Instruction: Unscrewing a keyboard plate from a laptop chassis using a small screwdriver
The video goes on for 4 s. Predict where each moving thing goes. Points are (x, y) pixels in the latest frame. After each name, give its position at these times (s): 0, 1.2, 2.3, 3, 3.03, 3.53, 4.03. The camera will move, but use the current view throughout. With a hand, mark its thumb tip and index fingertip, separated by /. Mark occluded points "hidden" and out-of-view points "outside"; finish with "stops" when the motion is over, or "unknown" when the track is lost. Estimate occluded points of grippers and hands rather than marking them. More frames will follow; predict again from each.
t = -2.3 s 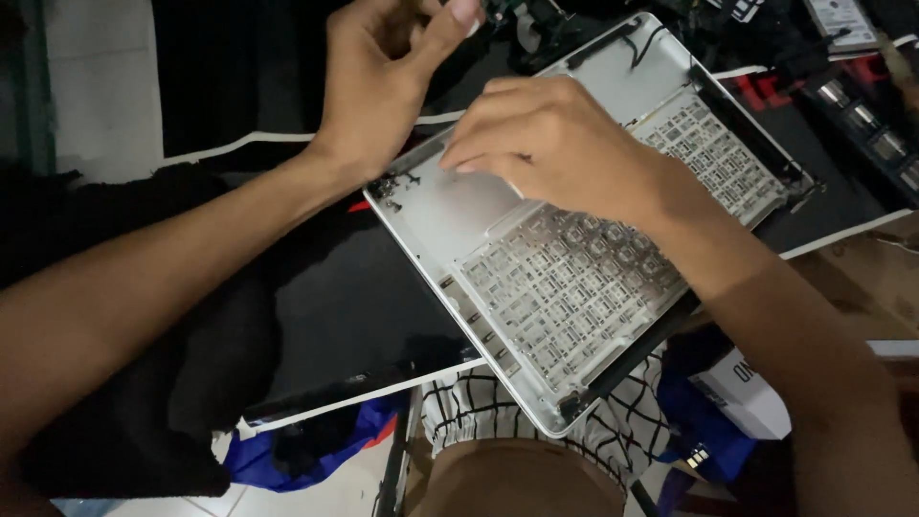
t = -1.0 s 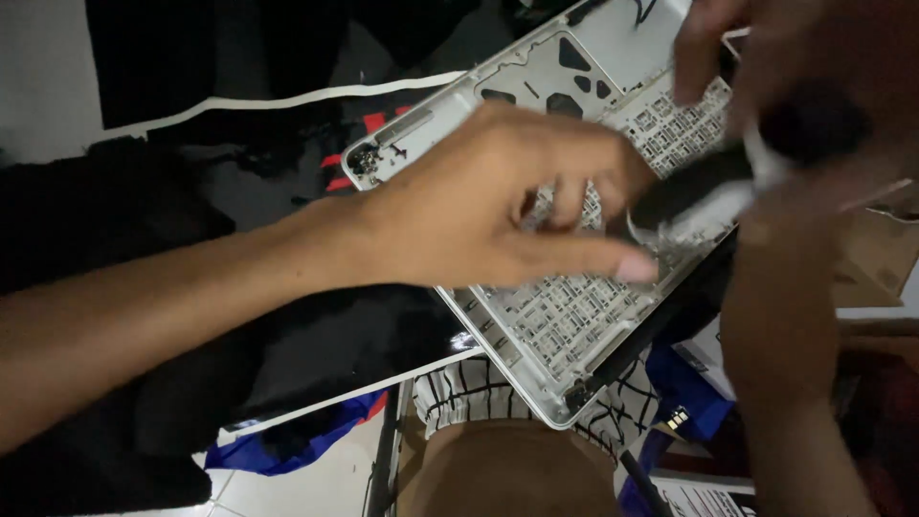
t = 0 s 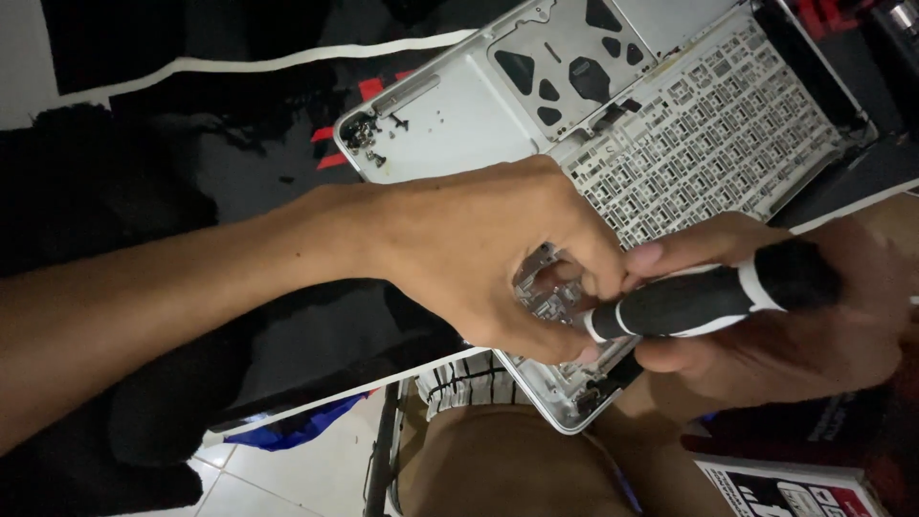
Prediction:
black and white screwdriver: (696, 299) (648, 341) (650, 369) (658, 390) (652, 389) (644, 381) (669, 370)
left hand: (593, 363)/(585, 335) (580, 380)/(560, 335) (599, 404)/(588, 367) (588, 423)/(562, 362) (585, 419)/(564, 360) (580, 410)/(578, 349) (592, 402)/(573, 349)
right hand: (652, 352)/(783, 226) (574, 378)/(690, 326) (599, 452)/(762, 396) (695, 469)/(707, 378) (664, 464)/(707, 383) (653, 487)/(731, 405) (720, 452)/(778, 390)

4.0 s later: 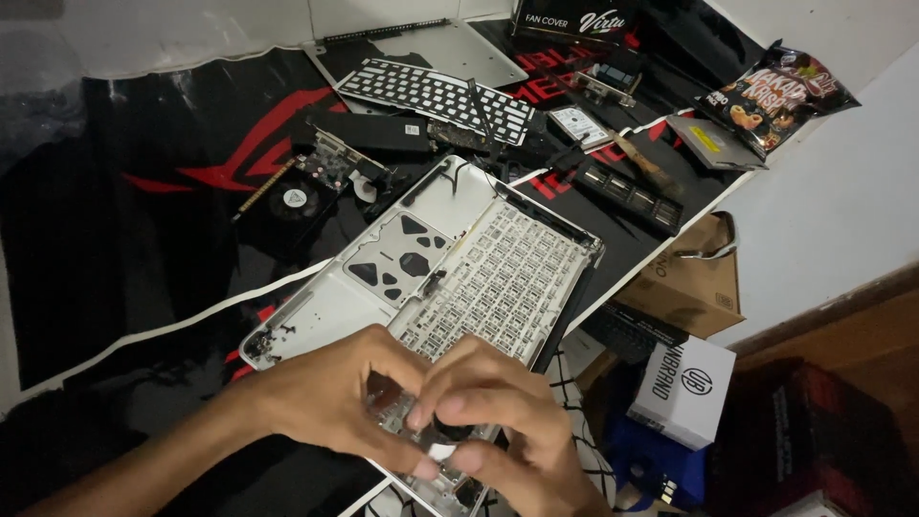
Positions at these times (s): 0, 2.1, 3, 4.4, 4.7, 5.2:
black and white screwdriver: (448, 434) (443, 407) (440, 409) (447, 408) (448, 402) (439, 393)
left hand: (435, 480)/(416, 447) (423, 469)/(406, 431) (439, 469)/(439, 442) (438, 468)/(411, 442) (432, 469)/(423, 440) (431, 470)/(407, 430)

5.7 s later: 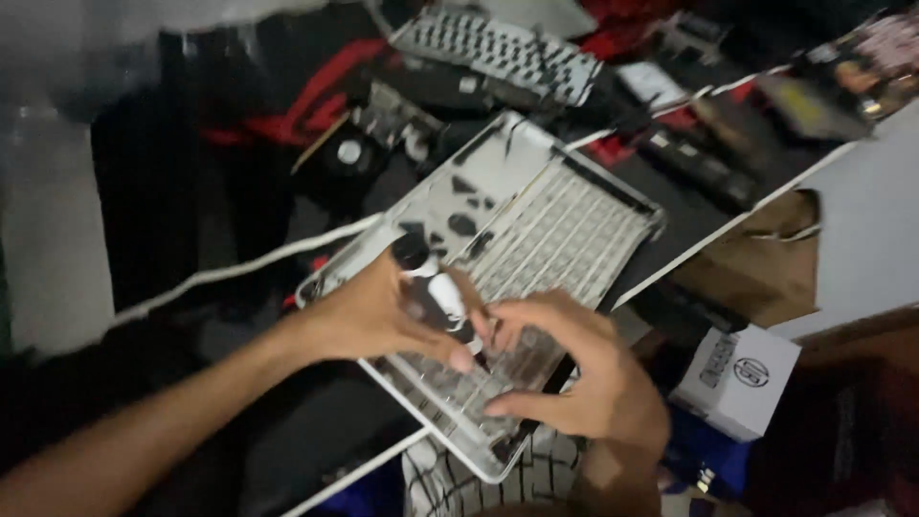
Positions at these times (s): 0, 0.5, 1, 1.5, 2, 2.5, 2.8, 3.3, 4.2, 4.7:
black and white screwdriver: (437, 299) (432, 285) (423, 232) (244, 335) (266, 173) (341, 129) (361, 143) (364, 145) stops
left hand: (473, 374)/(483, 338) (477, 342)/(485, 309) (463, 282)/(472, 265) (243, 310)/(174, 327) (256, 180)/(263, 222) (335, 146)/(330, 129) (345, 163)/(338, 140) (347, 164)/(341, 142) (347, 164)/(347, 136) (348, 164)/(348, 134)
right hand: (488, 399)/(493, 312) (495, 366)/(498, 313) (495, 340)/(507, 324) (499, 342)/(510, 326) (486, 339)/(500, 326) (384, 277)/(367, 269) (359, 259)/(345, 257) (361, 262)/(348, 268) (353, 287)/(345, 284) (356, 276)/(356, 276)

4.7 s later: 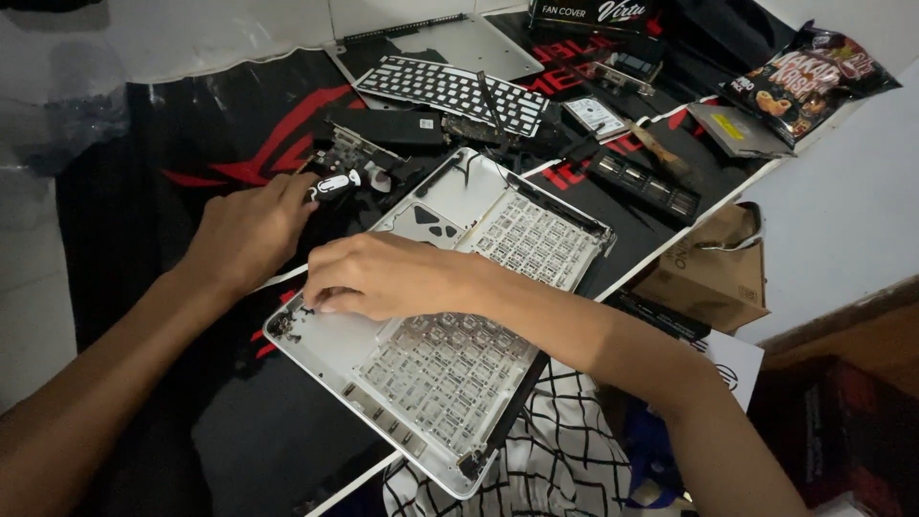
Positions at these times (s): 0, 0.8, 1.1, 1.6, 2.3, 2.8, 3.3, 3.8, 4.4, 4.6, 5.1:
black and white screwdriver: (330, 185) (331, 185) (331, 184) (330, 184) (327, 187) (325, 188) (330, 186) (333, 185) (308, 143) (311, 128) (469, 286)
left hand: (311, 204)/(311, 176) (313, 203)/(311, 177) (310, 203)/(311, 175) (309, 199)/(312, 176) (308, 199)/(303, 192) (311, 201)/(308, 182) (316, 211)/(309, 179) (310, 199)/(311, 178) (302, 175)/(297, 155) (312, 171)/(313, 156) (461, 327)/(443, 326)
right hand: (320, 310)/(320, 310) (324, 302)/(321, 306) (325, 300)/(313, 304) (373, 258)/(342, 275) (326, 220)/(332, 251) (365, 197)/(353, 233) (390, 193)/(328, 192) (390, 225)/(354, 251) (393, 185)/(355, 203) (397, 168)/(403, 118) (437, 323)/(432, 224)

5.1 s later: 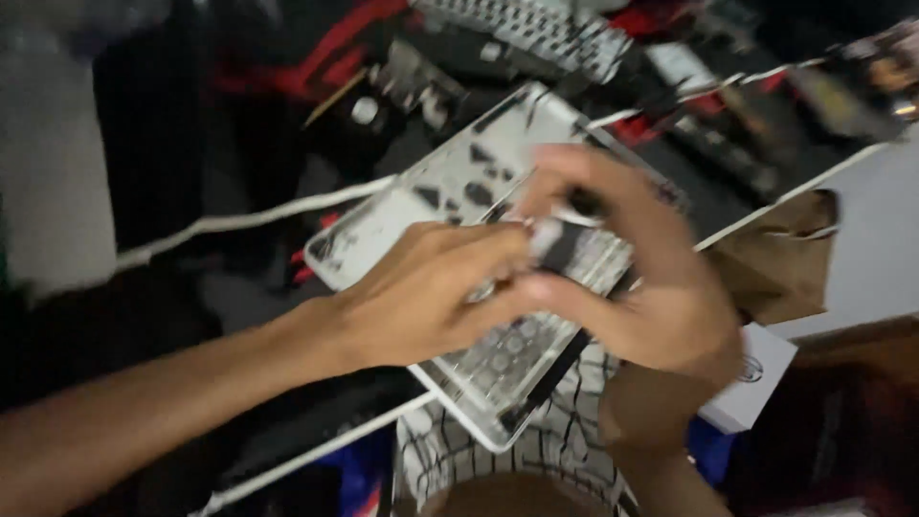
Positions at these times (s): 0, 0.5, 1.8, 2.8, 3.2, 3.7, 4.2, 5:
black and white screwdriver: (553, 237) (569, 333) (580, 339) (533, 380) (533, 388) (534, 396) (541, 390) (565, 379)
left hand: (532, 282)/(508, 277) (516, 390)/(518, 350) (514, 391)/(483, 357) (518, 418)/(491, 365) (515, 415)/(482, 371) (521, 412)/(469, 369) (522, 414)/(494, 370) (494, 404)/(473, 368)
right hand: (515, 274)/(530, 157) (558, 373)/(614, 286) (611, 371)/(630, 386) (494, 421)/(577, 365) (505, 420)/(579, 375) (530, 422)/(575, 387) (534, 415)/(599, 371) (531, 411)/(590, 366)

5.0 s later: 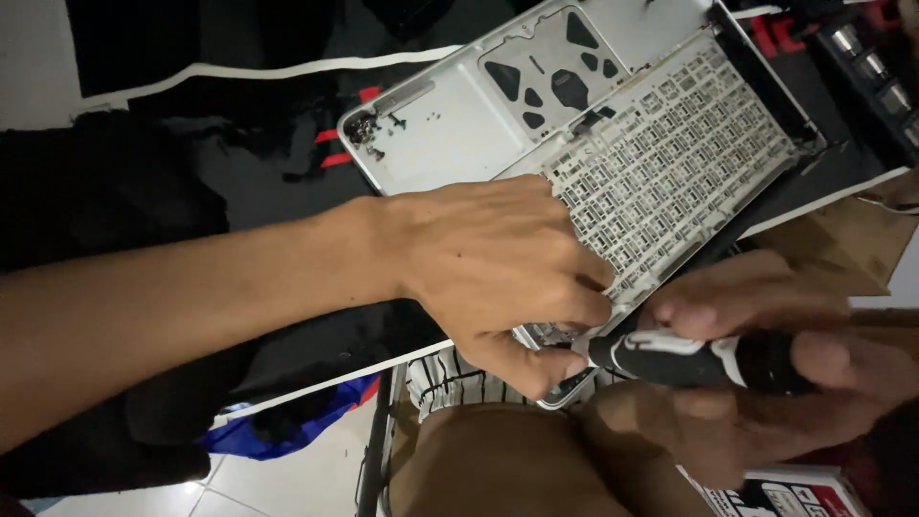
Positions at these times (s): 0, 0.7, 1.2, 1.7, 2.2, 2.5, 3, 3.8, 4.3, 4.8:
black and white screwdriver: (689, 356) (675, 303) (666, 316) (663, 312) (647, 306) (650, 324) (638, 324) (635, 333) (636, 339) (646, 332)
left hand: (570, 362)/(541, 311) (587, 357)/(601, 332) (567, 365)/(580, 332) (563, 369)/(565, 327) (561, 378)/(563, 331) (569, 375)/(585, 340) (574, 374)/(556, 325) (575, 382)/(572, 339) (569, 378)/(554, 325) (579, 380)/(566, 342)
right hand: (628, 384)/(795, 368) (634, 354)/(777, 268) (635, 358)/(763, 265) (636, 359)/(744, 256) (584, 368)/(754, 253) (594, 361)/(714, 261) (579, 365)/(717, 268) (606, 369)/(688, 285) (631, 381)/(666, 307) (614, 373)/(631, 311)

